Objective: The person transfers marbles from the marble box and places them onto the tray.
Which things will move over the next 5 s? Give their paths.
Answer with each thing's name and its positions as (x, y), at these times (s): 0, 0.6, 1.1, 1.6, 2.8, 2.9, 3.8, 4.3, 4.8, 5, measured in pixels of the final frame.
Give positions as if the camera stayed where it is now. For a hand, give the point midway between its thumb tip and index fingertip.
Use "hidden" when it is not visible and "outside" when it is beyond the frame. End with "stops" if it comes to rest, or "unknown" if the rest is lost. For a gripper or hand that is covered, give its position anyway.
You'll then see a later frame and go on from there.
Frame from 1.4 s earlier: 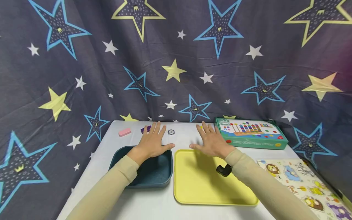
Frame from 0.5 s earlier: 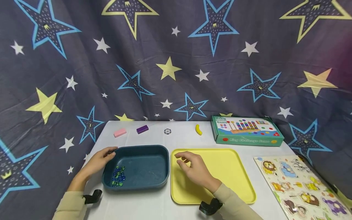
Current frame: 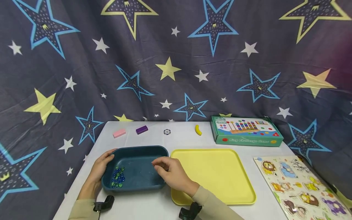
blue-green glass marble: hidden hidden hidden hidden (127, 182) (130, 180) (171, 148) (175, 155) (174, 157) (175, 158)
right hand: (158, 167) (132, 177) (126, 182) (125, 189) (129, 185) (133, 182) (176, 152) (181, 157) stops

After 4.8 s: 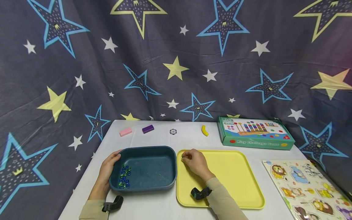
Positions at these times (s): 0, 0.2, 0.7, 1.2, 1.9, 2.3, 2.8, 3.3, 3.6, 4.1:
blue-green glass marble: (183, 159) (184, 159) (256, 191) stops
green glass marble: hidden hidden hidden hidden hidden hidden hidden (128, 185) (133, 177) (162, 158)
right hand: (188, 159) (188, 159) (189, 153) (180, 149) (147, 169) (132, 180) (131, 187) (134, 188) (137, 178) (165, 160)

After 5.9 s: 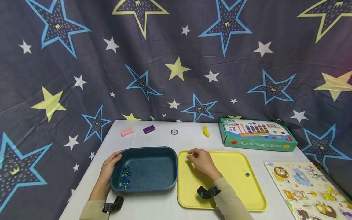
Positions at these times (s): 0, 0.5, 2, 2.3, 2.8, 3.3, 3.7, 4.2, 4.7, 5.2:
blue glass marble: hidden hidden hidden hidden hidden (124, 187) (129, 177) (150, 165) (177, 151) (190, 156)
right hand: (192, 156) (172, 155) (131, 186) (131, 190) (129, 191) (130, 190) (133, 179) (154, 167) (181, 153) (194, 157)

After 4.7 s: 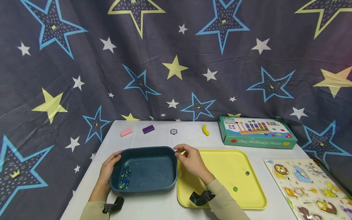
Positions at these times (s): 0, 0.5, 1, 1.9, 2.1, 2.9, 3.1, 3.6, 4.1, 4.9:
blue glass marble: (176, 151) (189, 155) (188, 159) hidden hidden (256, 206) stops
right hand: (180, 153) (194, 156) (193, 159) (182, 153) (171, 157) (135, 175) (133, 177) (133, 182) (132, 189) (136, 190)

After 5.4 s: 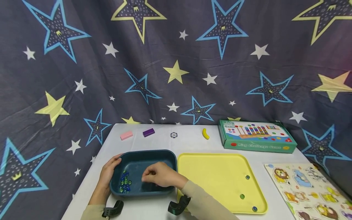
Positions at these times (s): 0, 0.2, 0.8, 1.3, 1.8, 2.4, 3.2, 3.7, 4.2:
green glass marble: (143, 180) (151, 173) (181, 158) (193, 156) (192, 160) (193, 160) (217, 175) (256, 199) (256, 199)
right hand: (147, 181) (156, 174) (186, 160) (198, 157) (197, 161) (197, 161) (183, 157) (154, 172) (138, 187)

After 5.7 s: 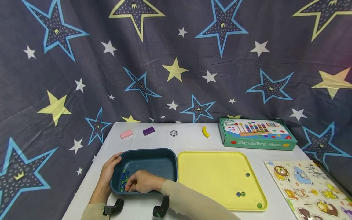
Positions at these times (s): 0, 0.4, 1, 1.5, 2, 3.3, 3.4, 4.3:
green glass marble: hidden (131, 182) (154, 163) (177, 151) (190, 153) hidden hidden (208, 173)
right hand: (132, 192) (135, 183) (158, 164) (182, 152) (195, 154) (196, 152) (193, 150) (145, 174)

